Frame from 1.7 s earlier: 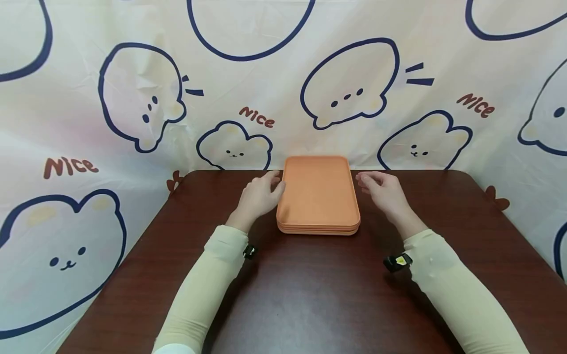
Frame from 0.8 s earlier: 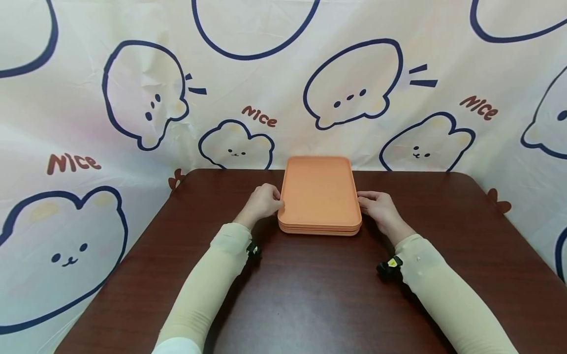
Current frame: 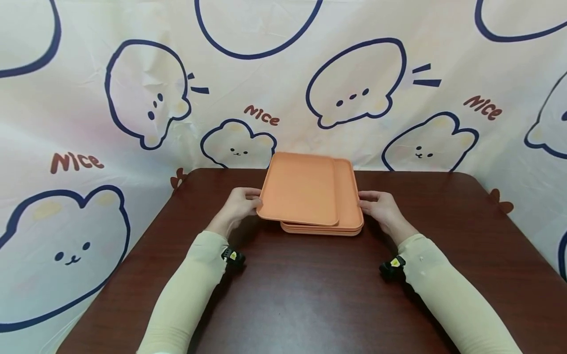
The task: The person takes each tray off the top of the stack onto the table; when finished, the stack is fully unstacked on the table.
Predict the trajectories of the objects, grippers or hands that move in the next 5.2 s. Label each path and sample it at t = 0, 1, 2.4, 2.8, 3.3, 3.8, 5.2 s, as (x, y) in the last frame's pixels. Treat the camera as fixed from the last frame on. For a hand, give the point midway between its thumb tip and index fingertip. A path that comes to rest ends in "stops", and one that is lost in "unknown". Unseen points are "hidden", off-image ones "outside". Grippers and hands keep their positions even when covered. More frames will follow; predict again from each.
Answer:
orange plastic tray: (299, 187) (248, 187) (226, 196) stops
orange plastic tray: (322, 193) (322, 193) (322, 193) (322, 193) (322, 193) (322, 192) (292, 192)
left hand: (256, 196) (201, 196) (188, 194) (230, 185) (267, 190) (279, 196) (251, 197)
right hand: (352, 197) (353, 197) (355, 196) (359, 192) (361, 192) (352, 201) (320, 198)

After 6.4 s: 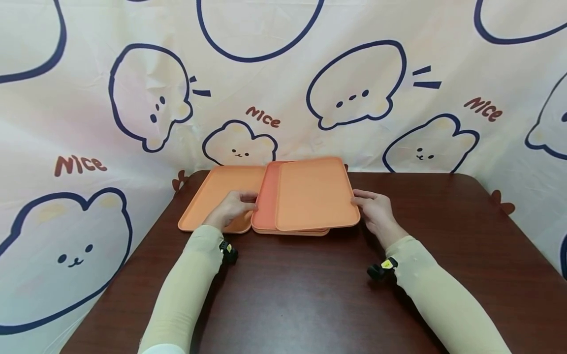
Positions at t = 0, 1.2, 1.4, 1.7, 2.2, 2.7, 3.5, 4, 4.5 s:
orange plastic tray: (315, 194) (373, 193) (379, 196) (373, 198) (367, 201) stops
coral red plastic tray: (291, 195) (291, 195) (291, 195) (291, 195) (291, 195) (291, 195) (294, 195) (299, 194) (317, 196)
right hand: (346, 194) (408, 198) (413, 201) (407, 203) (400, 205) (345, 194) (323, 201) (327, 196) (348, 195)

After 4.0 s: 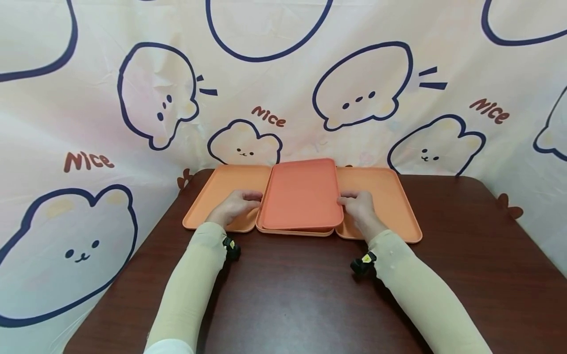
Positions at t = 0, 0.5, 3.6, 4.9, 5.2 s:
coral red plastic tray: (304, 194) (322, 196) hidden (454, 210) (454, 210)
right hand: (332, 197) (353, 195) unknown

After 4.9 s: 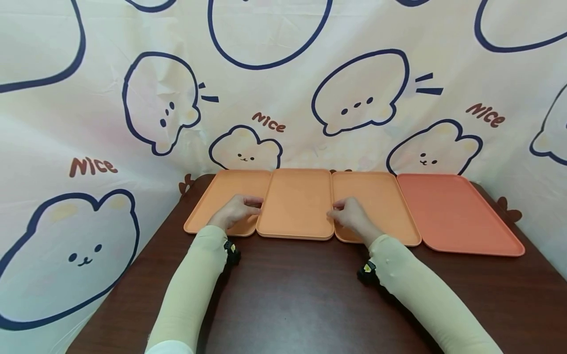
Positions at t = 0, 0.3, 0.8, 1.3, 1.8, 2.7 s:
orange plastic tray: (299, 202) (298, 202) (299, 201) (313, 200) (328, 207) (343, 271)
right hand: (325, 208) (326, 210) (328, 207) (344, 196) (361, 194) (358, 222)

